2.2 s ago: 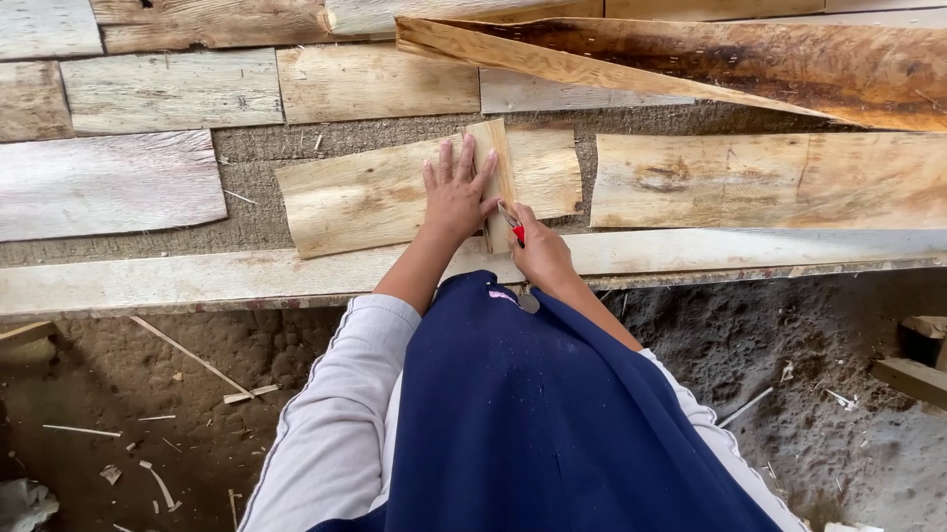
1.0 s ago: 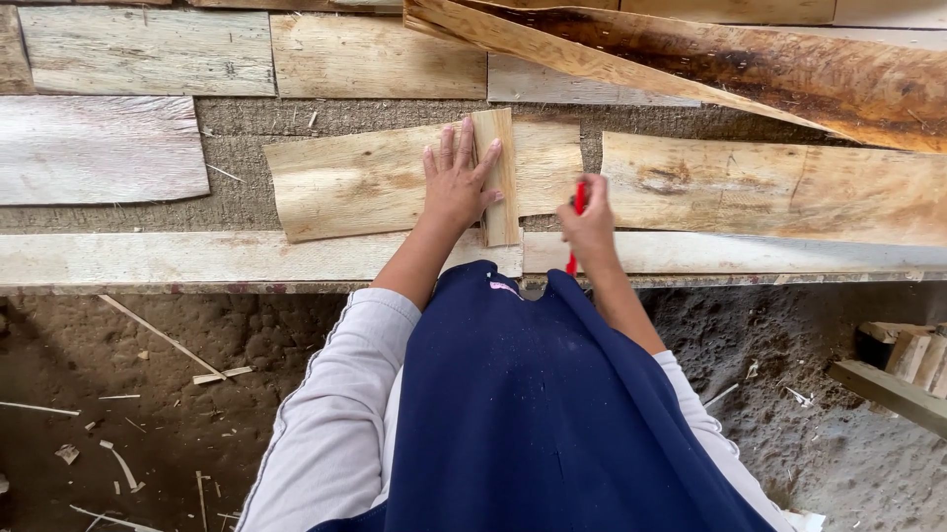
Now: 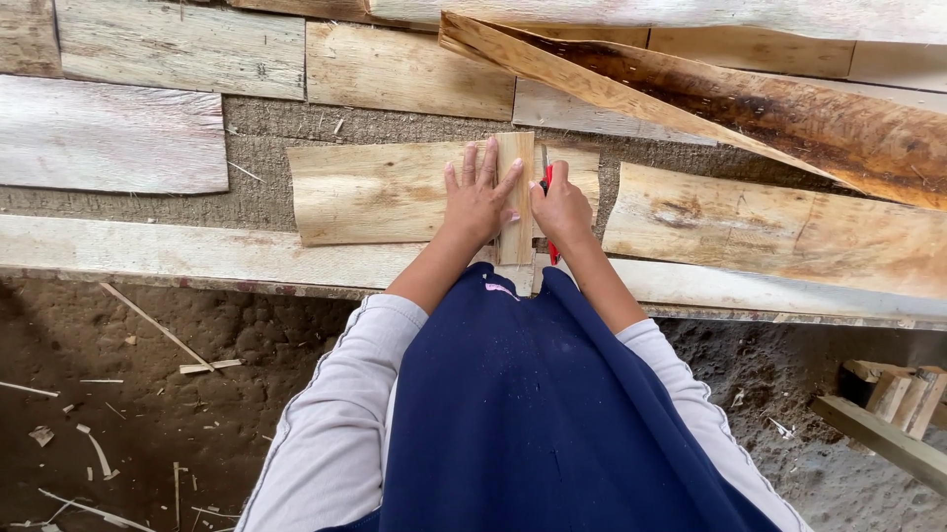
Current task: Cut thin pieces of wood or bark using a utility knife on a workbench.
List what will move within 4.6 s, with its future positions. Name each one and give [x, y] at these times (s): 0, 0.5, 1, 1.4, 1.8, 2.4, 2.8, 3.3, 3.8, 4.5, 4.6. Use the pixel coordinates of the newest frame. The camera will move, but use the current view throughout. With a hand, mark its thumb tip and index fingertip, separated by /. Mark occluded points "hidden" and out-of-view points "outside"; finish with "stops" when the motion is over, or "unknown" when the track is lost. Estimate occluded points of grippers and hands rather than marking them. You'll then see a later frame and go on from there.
red utility knife: [550, 199] [543, 206] [544, 250] [541, 277] [553, 240] [550, 217] [556, 252] [545, 290] [553, 226] [559, 257] [556, 286]
left hand: [515, 216]/[520, 165] [515, 216]/[520, 164] [516, 215]/[521, 164] [515, 215]/[519, 164] [515, 234]/[520, 167] stops
right hand: [532, 184]/[551, 176] [522, 174]/[541, 167] [519, 230]/[537, 223] [523, 276]/[540, 270] [536, 220]/[553, 223] [520, 162]/[540, 165] [525, 200]/[544, 196] [526, 268]/[538, 263] [540, 187]/[551, 184] [527, 205]/[543, 198] [525, 237]/[540, 232]

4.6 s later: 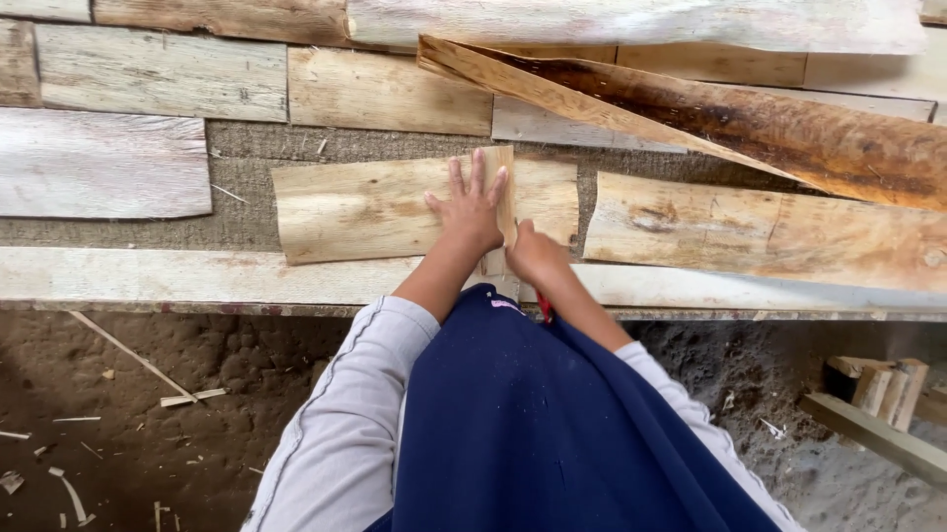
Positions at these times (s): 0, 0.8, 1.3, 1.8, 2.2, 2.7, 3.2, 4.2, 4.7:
red utility knife: [540, 293] [532, 313] [580, 240] [576, 245] [533, 252] [521, 259] hidden hidden hidden
right hand: [507, 245]/[521, 240] [509, 271]/[522, 267] [568, 219]/[583, 213] [557, 236]/[567, 220] [519, 255]/[529, 253] [515, 269]/[529, 252] [509, 272]/[519, 266] [511, 276]/[520, 272] [516, 275]/[524, 273]

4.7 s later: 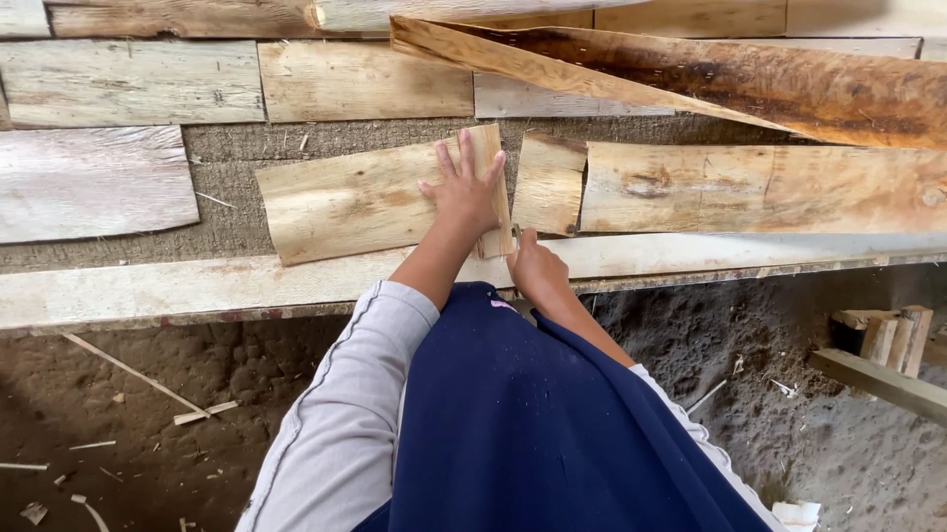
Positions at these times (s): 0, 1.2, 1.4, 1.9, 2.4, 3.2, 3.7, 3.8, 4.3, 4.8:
red utility knife: hidden hidden hidden [570, 215] [577, 217] [520, 246] stops
right hand: [516, 255]/[524, 252] [503, 254]/[516, 248] [522, 249]/[530, 242] [552, 220]/[571, 198] [558, 234]/[570, 212] [506, 259]/[525, 247] stops

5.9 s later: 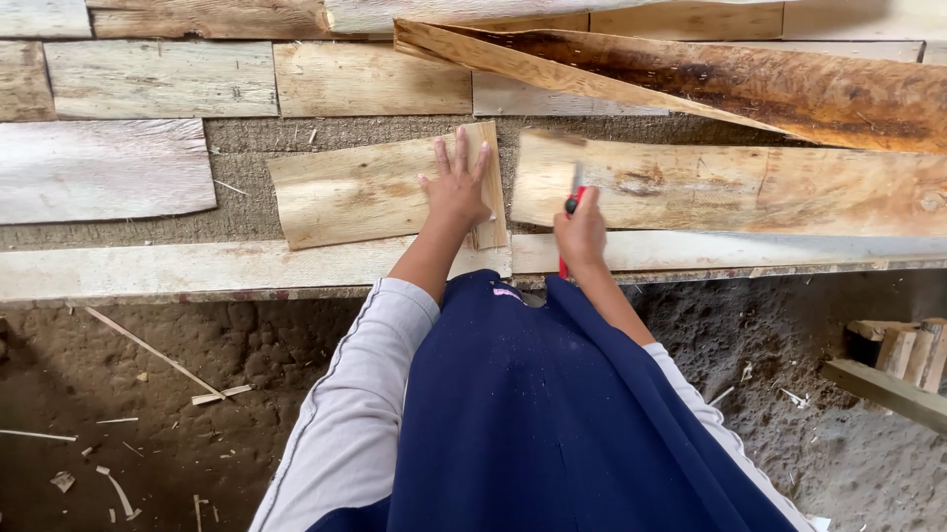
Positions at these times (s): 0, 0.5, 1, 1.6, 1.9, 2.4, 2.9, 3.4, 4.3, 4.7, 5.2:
red utility knife: [571, 211] [494, 203] [572, 184] [510, 208] [521, 199] [388, 187] [448, 186] [477, 180] [474, 184] [464, 181] [453, 180]
wooden straightedge block: [485, 185] [482, 174] [551, 153] [558, 164] stops
pale rectangular veneer sheet: [386, 191] [381, 192] [388, 190] [382, 191] [395, 180] [389, 179] [380, 177] [385, 174] [344, 163] [331, 160] [322, 162]
small veneer offcut: [547, 177] [600, 163] stops
left hand: [491, 217]/[486, 148] [471, 199]/[458, 159] [471, 202]/[457, 168] [448, 232]/[448, 189] [416, 222]/[405, 180] [383, 211]/[350, 162] [392, 212]/[363, 150] [391, 212]/[362, 148] [363, 175]/[337, 144] [327, 164]/[302, 134] [324, 165]/[300, 135]
right hand: [563, 217]/[577, 203] [467, 229]/[497, 190] [554, 196]/[574, 182] [492, 205]/[506, 189] [502, 188]/[527, 186] [384, 197]/[395, 191] [435, 208]/[451, 184] [461, 197]/[478, 179] [456, 172]/[473, 164] [447, 170]/[465, 159] [433, 173]/[452, 162]

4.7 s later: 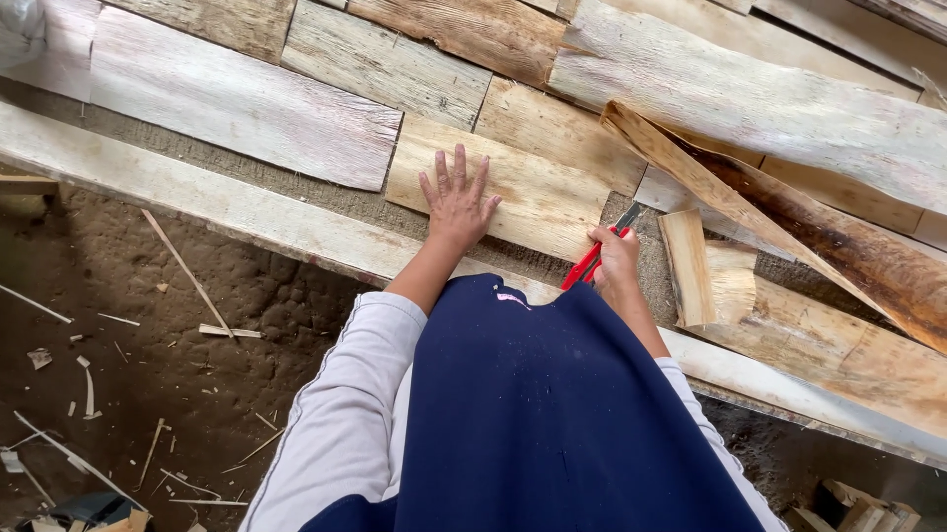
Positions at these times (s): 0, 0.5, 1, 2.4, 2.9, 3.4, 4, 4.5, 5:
red utility knife: [601, 248] [598, 247] [599, 240] [584, 224] [568, 222] [567, 224] [607, 243] [692, 304] [671, 292]
wooden straightedge block: [688, 267] [688, 267] [688, 267] [688, 267] [688, 267] [688, 267] [688, 267] [690, 261] [656, 257]
left hand: [500, 193]/[486, 158] [497, 194]/[484, 158] [496, 195]/[484, 159] [496, 198]/[484, 161] [496, 199]/[486, 160] [499, 205]/[488, 157] [505, 207]/[503, 160] [615, 279]/[635, 256] [640, 260]/[634, 253]
right hand: [590, 233]/[608, 230] [583, 234]/[602, 231] [580, 237]/[594, 234] [572, 230]/[582, 212] [547, 232]/[565, 193] [552, 236]/[567, 194] [591, 245]/[604, 235] [665, 285]/[704, 268] [643, 294]/[673, 271]

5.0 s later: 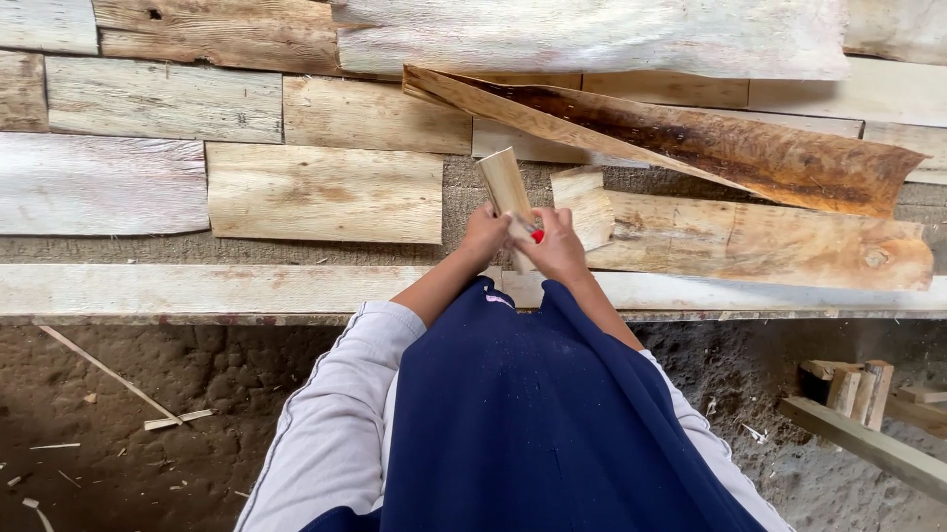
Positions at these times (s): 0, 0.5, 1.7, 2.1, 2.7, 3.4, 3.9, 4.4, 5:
red utility knife: [534, 233] [600, 206] [337, 221] [474, 208] [542, 218] [607, 251] [612, 248] [724, 244] [778, 222]
wooden straightedge block: [511, 204] [496, 204] [459, 267] [462, 194] [533, 197] [592, 225] [602, 222] [611, 233] [611, 233]
small veneer offcut: [584, 207] [579, 207] [235, 161] [179, 164] stops
long knotted veneer strip: [747, 241] [747, 241] [747, 241] [747, 241] [747, 241] [743, 233] [671, 225] [660, 226] [660, 226]
curled dark brown bark strip: [684, 140] [684, 140] [684, 140] [684, 140] [684, 140] [684, 140] [684, 140] [684, 140] [654, 150]
left hand: [509, 212]/[506, 208] [509, 216]/[489, 182] [297, 211]/[253, 179] [404, 225]/[401, 198] [505, 224]/[499, 210] [564, 207]/[566, 209] [497, 191]/[494, 190] [576, 189]/[571, 180] [662, 140]/[654, 161]
right hand: [507, 244]/[533, 213] [580, 217]/[612, 193] [291, 194]/[310, 181] [455, 220]/[477, 210] [520, 233]/[545, 209] [582, 263]/[612, 233] [587, 256]/[622, 230] [730, 202]/[741, 205] [795, 194]/[814, 198]

